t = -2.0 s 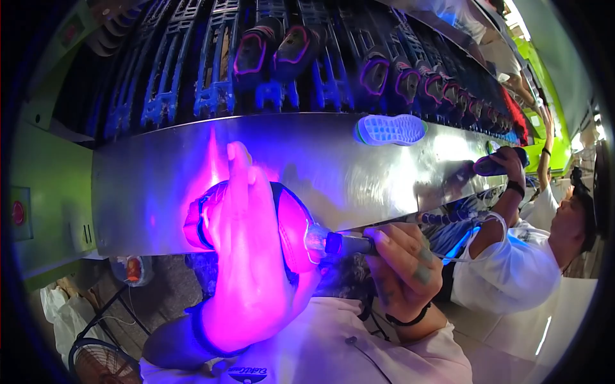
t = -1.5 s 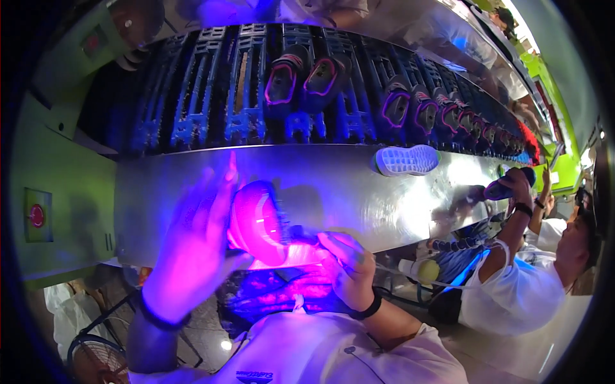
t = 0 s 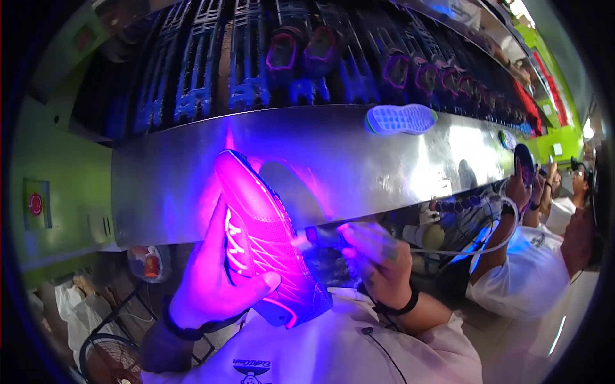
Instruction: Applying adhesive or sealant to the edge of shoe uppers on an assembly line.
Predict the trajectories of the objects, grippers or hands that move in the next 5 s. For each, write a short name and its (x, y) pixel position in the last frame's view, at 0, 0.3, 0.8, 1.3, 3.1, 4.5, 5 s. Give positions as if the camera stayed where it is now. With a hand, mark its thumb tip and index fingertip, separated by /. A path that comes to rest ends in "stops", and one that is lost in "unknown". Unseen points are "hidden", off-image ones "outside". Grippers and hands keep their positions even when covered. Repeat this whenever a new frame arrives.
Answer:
dark shoe upper with pink trim: (269, 245) (257, 247) (230, 233) (225, 234) (270, 117) (381, 62) (381, 62)
dark shoe upper with pink trim: (283, 50) (283, 50) (283, 50) (283, 50) (283, 50) (267, 60) (200, 224)
black glue brush with hose: (332, 236) (317, 234) (306, 245) (304, 235) (346, 161) (363, 153) (241, 203)
left hand: (274, 280)/(224, 192) (256, 275)/(217, 190) (209, 234)/(193, 180) (180, 211)/(194, 191) (212, 117)/(247, 101) (263, 35)/(266, 44) (216, 255)/(160, 204)
right hand: (342, 255)/(339, 230) (333, 252)/(328, 226) (330, 263)/(321, 238) (342, 255)/(324, 225) (354, 178)/(353, 161) (364, 169)/(367, 154) (245, 221)/(248, 195)

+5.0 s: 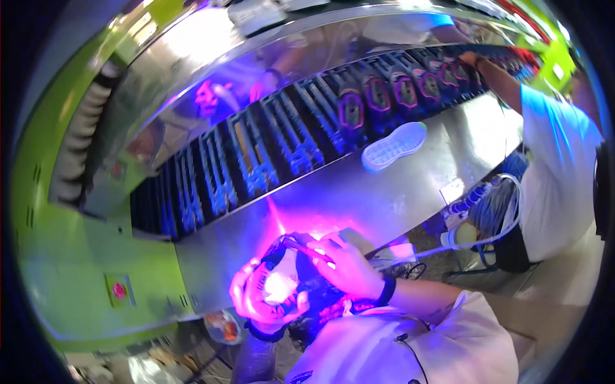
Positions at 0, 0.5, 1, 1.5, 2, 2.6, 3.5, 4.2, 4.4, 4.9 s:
dark shoe upper with pink trim: (286, 274) (303, 303) (308, 301) (303, 306) (300, 308) (293, 301) (267, 264) (266, 286) (284, 304) (267, 302)
black glue brush with hose: (309, 252) (316, 250) (319, 253) (327, 283) (320, 281) (337, 296) (318, 265) (283, 270) (282, 268) (292, 288)
left hand: (301, 292)/(252, 268) (329, 343)/(330, 337) (325, 350)/(343, 352) (326, 352)/(341, 354) (331, 356)/(333, 343) (314, 333)/(294, 321) (293, 281)/(229, 237) (278, 317)/(240, 267) (299, 350)/(254, 295) (283, 349)/(239, 288)
right hand: (317, 263)/(313, 245) (325, 256)/(317, 242) (329, 259)/(323, 248) (339, 294)/(329, 280) (334, 289)/(324, 274) (354, 304)/(342, 287) (344, 269)/(319, 254) (299, 279)/(288, 261) (301, 283)/(289, 262) (308, 300)/(295, 282)

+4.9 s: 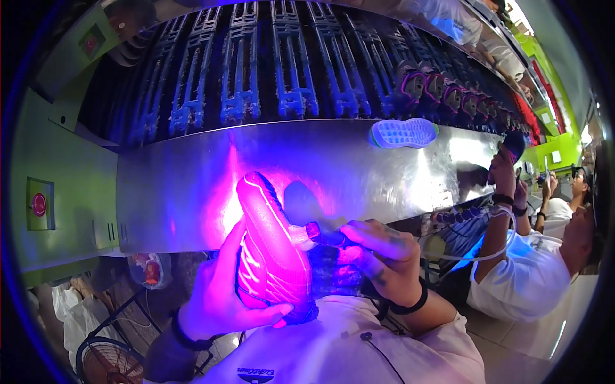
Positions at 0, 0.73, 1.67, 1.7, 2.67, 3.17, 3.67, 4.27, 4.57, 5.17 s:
dark shoe upper with pink trim: (275, 250) (263, 258) (227, 238) (226, 239) (244, 284) (233, 287) (233, 219) (383, 65) (384, 75) (384, 75)
black glue brush with hose: (332, 237) (317, 243) (310, 247) (308, 246) (295, 262) (300, 269) (294, 199) (353, 165) (357, 166) (386, 146)
left hand: (289, 318)/(246, 222) (272, 299)/(230, 219) (188, 217)/(189, 196) (186, 215)/(191, 197) (215, 281)/(250, 267) (225, 310)/(249, 283) (218, 211)/(238, 192) (368, 80)/(367, 48) (320, 69)/(315, 61) (147, 135)/(158, 125)
right hand: (347, 256)/(342, 229) (334, 260)/(330, 236) (344, 270)/(329, 240) (344, 270)/(329, 239) (345, 257)/(326, 245) (327, 277)/(315, 258) (316, 216)/(308, 197) (360, 183)/(358, 169) (363, 183)/(360, 168) (387, 163)/(391, 144)

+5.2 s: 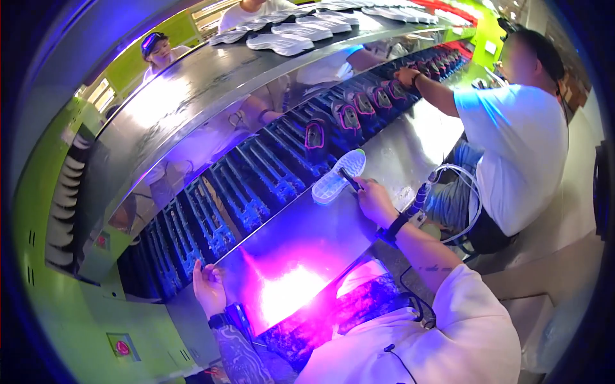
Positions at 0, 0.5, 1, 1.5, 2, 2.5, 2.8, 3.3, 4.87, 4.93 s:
black glue brush with hose: (352, 182) (351, 188) (351, 190) (349, 189) (346, 195) stops
left hand: (195, 271)/(199, 261) (195, 270)/(199, 260) (196, 274)/(198, 264) (196, 276)/(197, 266) (193, 278)/(195, 269) (193, 279)/(194, 270) (192, 280)/(194, 270) (191, 282)/(195, 275) (194, 284)/(202, 281) (193, 284)/(200, 282)
right hand: (360, 193)/(354, 178) (359, 213)/(362, 187) (360, 210)/(363, 190) (356, 201)/(358, 198) (354, 207)/(354, 199) stops

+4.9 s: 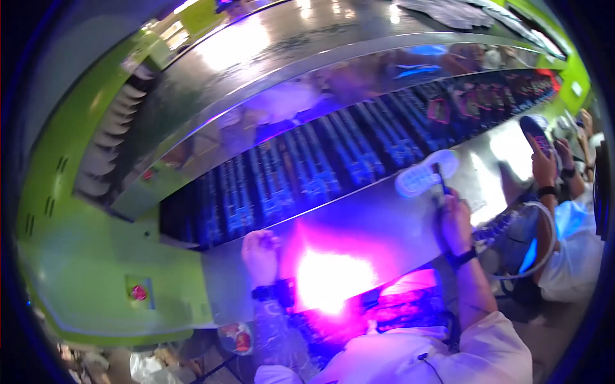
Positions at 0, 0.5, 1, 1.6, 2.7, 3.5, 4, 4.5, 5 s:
black glue brush with hose: (443, 183) (432, 186) (419, 186) (424, 181) (419, 185) stops
left hand: (250, 235)/(260, 235) (240, 239)/(248, 244) (242, 234)/(253, 234) (239, 233)/(247, 230) (246, 239)/(248, 234) (236, 241)/(241, 237) (231, 239)/(236, 241) (237, 237)/(245, 237) (239, 241)/(241, 240)
right hand: (450, 196)/(449, 192) (439, 198)/(443, 191) (427, 197)/(429, 194) (429, 195)/(428, 189) (424, 195)/(423, 189) stops

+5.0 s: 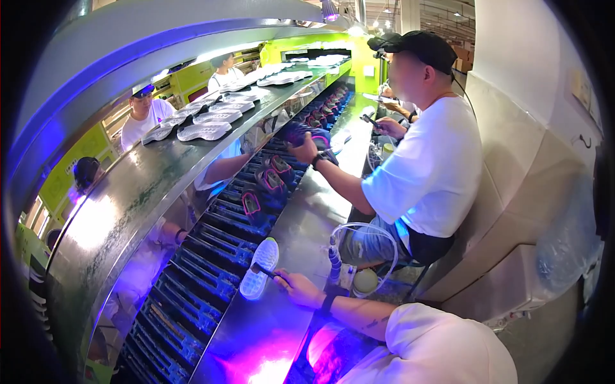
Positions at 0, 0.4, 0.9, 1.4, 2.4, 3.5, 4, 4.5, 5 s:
left hand: outside outside outside (179, 377)/(181, 375) (191, 381)/(185, 378) (181, 382)/(186, 382) outside outside outside

